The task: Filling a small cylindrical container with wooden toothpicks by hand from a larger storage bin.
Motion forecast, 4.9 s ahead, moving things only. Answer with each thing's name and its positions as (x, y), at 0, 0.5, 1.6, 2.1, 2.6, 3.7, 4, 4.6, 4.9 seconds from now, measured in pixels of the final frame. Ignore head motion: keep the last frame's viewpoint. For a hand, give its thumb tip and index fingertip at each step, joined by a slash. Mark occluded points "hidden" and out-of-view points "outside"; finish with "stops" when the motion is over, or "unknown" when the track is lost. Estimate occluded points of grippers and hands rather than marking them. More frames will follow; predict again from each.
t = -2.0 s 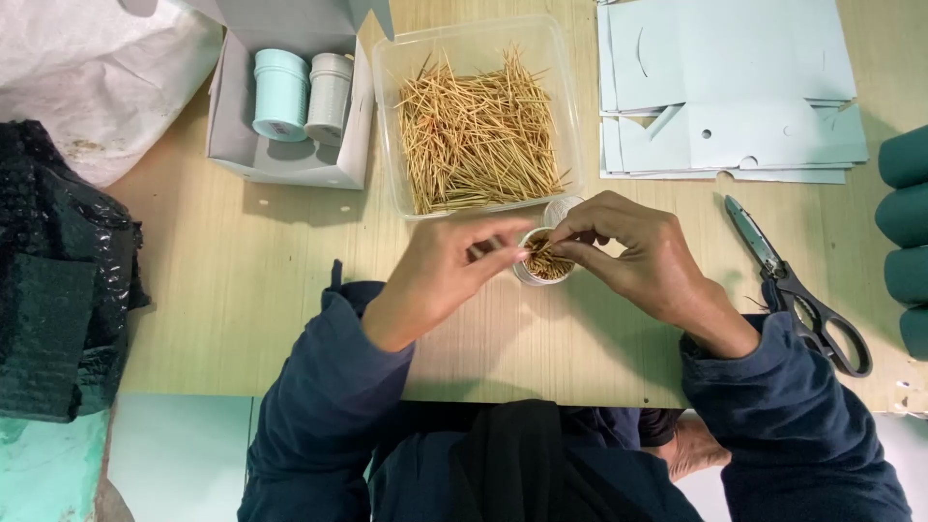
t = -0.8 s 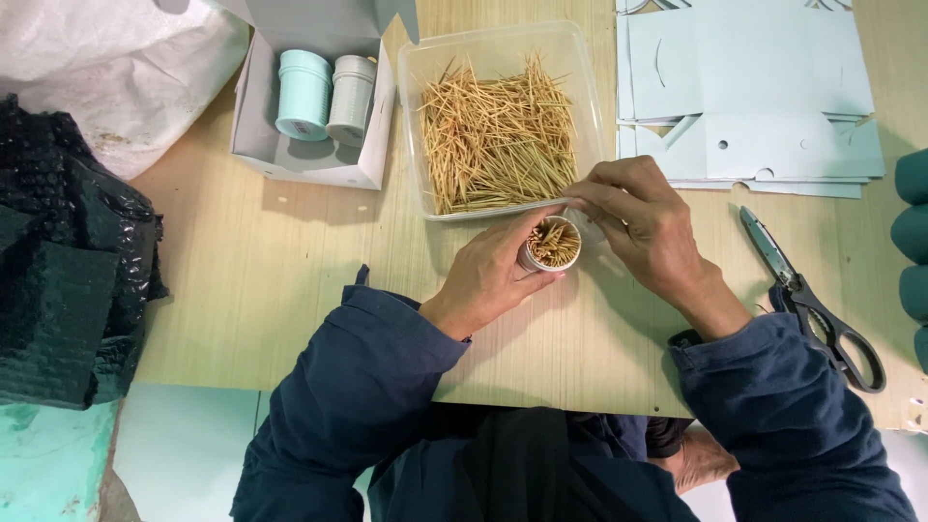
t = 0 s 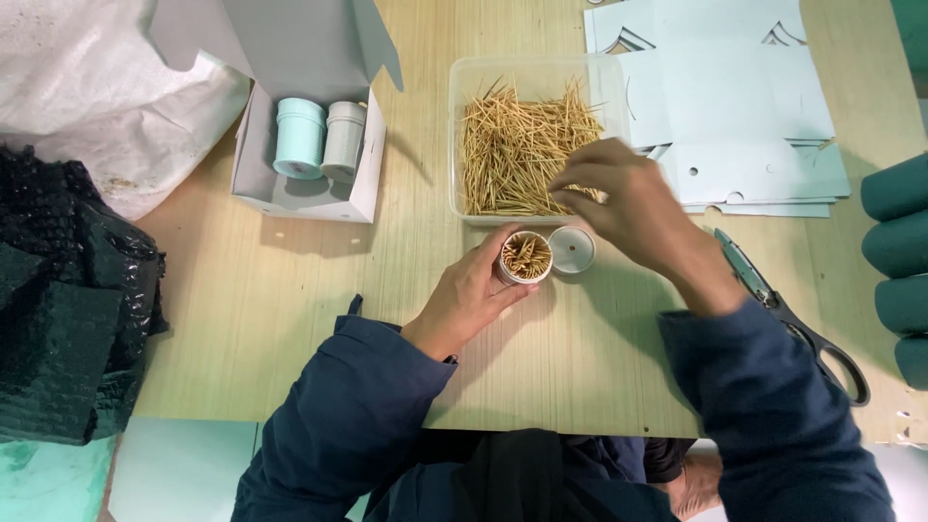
small bunch of toothpicks: hidden hidden hidden (516, 142) (511, 138) (531, 143) (515, 118) (520, 124) (530, 137)
left hand: (535, 294)/(521, 229) (507, 173)/(506, 175) (509, 162)/(512, 151) (517, 145)/(515, 151) (514, 151)/(524, 138) (532, 151)/(535, 159) (515, 132)/(519, 138) (517, 140)/(520, 148) (527, 143)/(529, 155)
right hand: (561, 197)/(556, 189) (525, 178)/(522, 178) (525, 204)/(530, 175) (562, 112)/(561, 123) (565, 100)/(567, 70) (544, 109)/(548, 105) (528, 173)/(538, 173) (527, 174)/(539, 181) (539, 127)/(545, 124)

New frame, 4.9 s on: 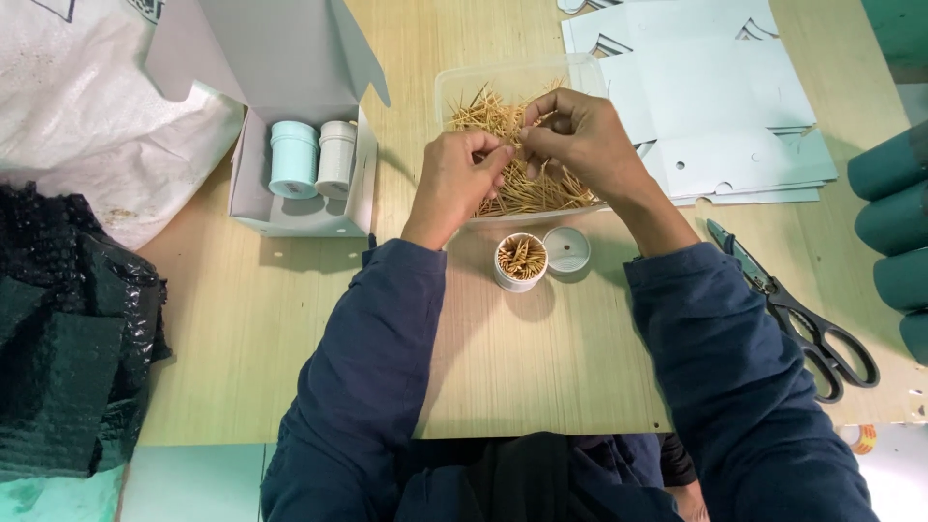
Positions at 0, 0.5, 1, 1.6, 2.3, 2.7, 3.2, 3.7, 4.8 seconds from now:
small bunch of toothpicks: (513, 145) (497, 129) (497, 136) (512, 135) (505, 134) (522, 149) (526, 229) (513, 250) (512, 250)
left hand: (511, 151)/(514, 162) (501, 142)/(494, 159) (495, 148)/(499, 165) (515, 148)/(511, 164) (509, 145)/(507, 164) (524, 165)/(516, 185) (528, 233)/(528, 239) (512, 264)/(508, 269) (495, 245)/(506, 245)
right hand: (521, 134)/(526, 131) (532, 130)/(530, 130) (523, 152)/(516, 149) (525, 127)/(533, 123) (543, 103)/(531, 92) (523, 128)/(522, 113) (540, 203)/(539, 197) (528, 260)/(520, 242) (519, 255)/(523, 252)

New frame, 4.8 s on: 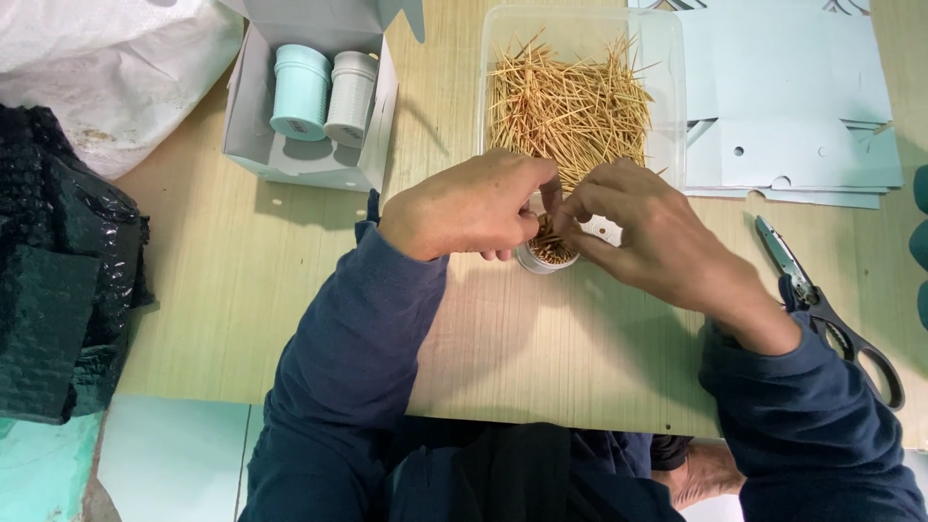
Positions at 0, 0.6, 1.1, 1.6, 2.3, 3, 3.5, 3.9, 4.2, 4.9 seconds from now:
small bunch of toothpicks: hidden hidden hidden (543, 120) (559, 112) (538, 106) (540, 88) (563, 104) (560, 106) (544, 84)
left hand: (533, 220)/(544, 220) (532, 120)/(548, 123) (523, 128)/(537, 135) (527, 126)/(545, 121) (559, 104)/(550, 118) (541, 112)/(544, 101) (548, 98)/(538, 104) (565, 113)/(562, 120) (564, 115)/(560, 123) (546, 93)/(542, 94)
right hand: (559, 235)/(564, 231) (586, 155)/(579, 152) (557, 154)/(563, 157) (565, 127)/(565, 126) (570, 129)/(570, 141) (544, 161)/(537, 155) (561, 116)/(567, 119) (574, 91)/(579, 98) (573, 96)/(571, 99) (556, 168)/(561, 160)

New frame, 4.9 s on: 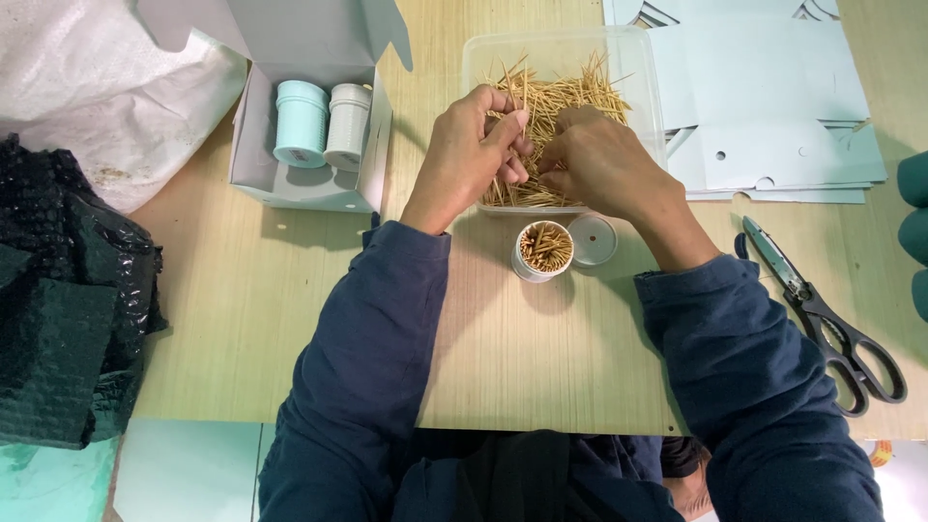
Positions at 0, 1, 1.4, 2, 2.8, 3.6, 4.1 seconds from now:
small bunch of toothpicks: (523, 107) (531, 115) (530, 122) (523, 102) (546, 119) (514, 85) (532, 108)
left hand: (526, 116)/(523, 116) (533, 118)/(527, 124) (534, 122)/(531, 126) (522, 111)/(523, 112) (549, 130)/(546, 132) (522, 97)/(523, 102) (537, 117)/(537, 126)
right hand: (543, 183)/(547, 176) (538, 142)/(540, 145) (527, 141)/(531, 144) (545, 125)/(537, 125) (546, 115)/(554, 121) (516, 169)/(534, 162) (561, 86)/(567, 95)

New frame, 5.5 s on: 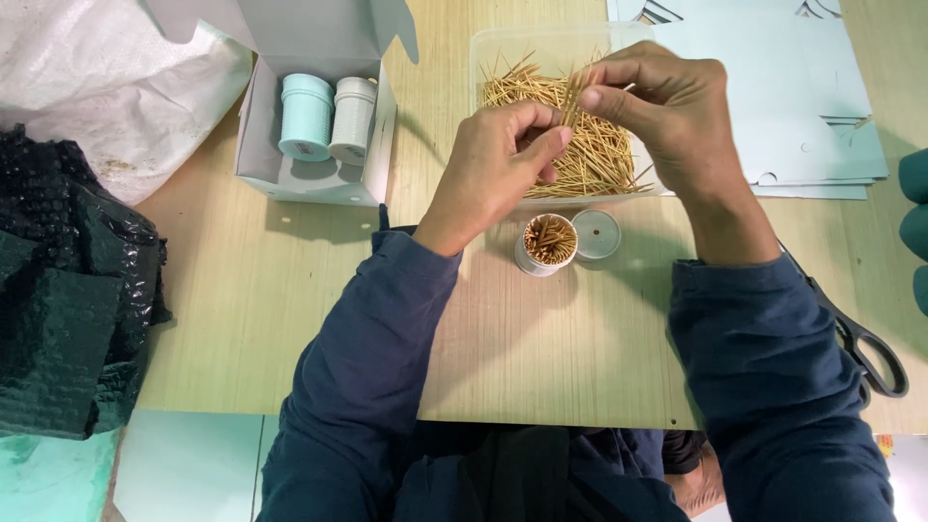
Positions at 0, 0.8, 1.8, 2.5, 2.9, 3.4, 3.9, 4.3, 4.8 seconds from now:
small bunch of toothpicks: (570, 109) (550, 225) (549, 225) hidden hidden hidden hidden hidden hidden
left hand: (571, 135)/(568, 141) (543, 228)/(523, 232) (532, 220)/(526, 225) (541, 169)/(542, 166) (532, 180)/(545, 123) (534, 175)/(539, 150) (523, 122)/(527, 91) (538, 110)/(537, 115) (546, 103)/(548, 109)
right hand: (579, 97)/(586, 92) (553, 219)/(553, 216) (563, 216)/(553, 207) (564, 193)/(562, 131) (592, 138)/(586, 86) (572, 145)/(568, 146) (580, 112)/(577, 117) (570, 122)/(570, 121) (558, 127)/(560, 133)

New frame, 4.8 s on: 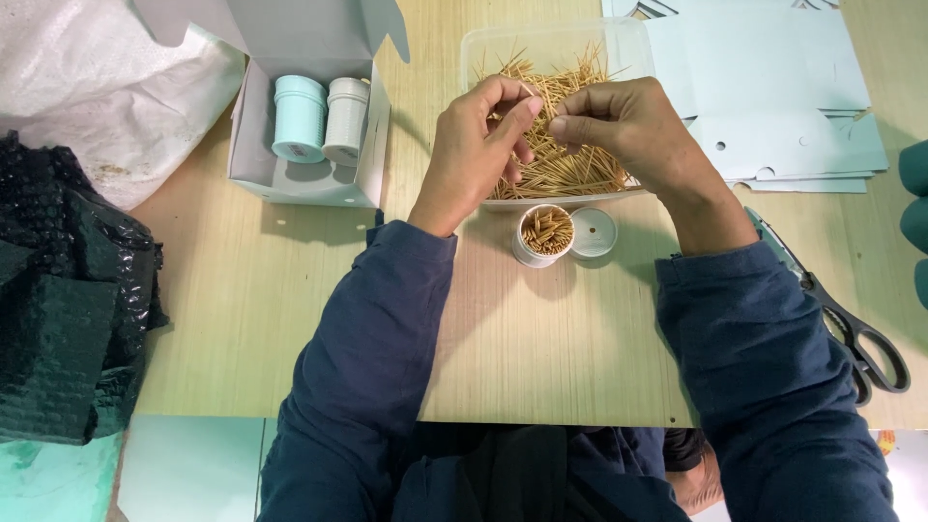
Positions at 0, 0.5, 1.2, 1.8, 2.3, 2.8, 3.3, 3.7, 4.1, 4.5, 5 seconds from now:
small bunch of toothpicks: (535, 99) (547, 109) (529, 92) (517, 89) (522, 90) (526, 86) (531, 97) (565, 107) (542, 106) stops
left hand: (538, 103)/(540, 109) (550, 119)/(546, 123) (536, 96)/(532, 94) (520, 92)/(523, 96) (530, 106)/(531, 91) (534, 95)/(533, 94) (536, 109)/(542, 98) (560, 128)/(563, 118) (547, 122)/(546, 122) stops
right hand: (551, 127)/(554, 133) (546, 131)/(549, 130) (540, 139)/(546, 130) (562, 160)/(546, 145) (579, 129)/(575, 136) (576, 147)/(575, 157) (602, 121)/(612, 119) (606, 91)/(611, 90) (575, 132)/(584, 125) (595, 143)/(615, 149) (600, 148)/(612, 160)

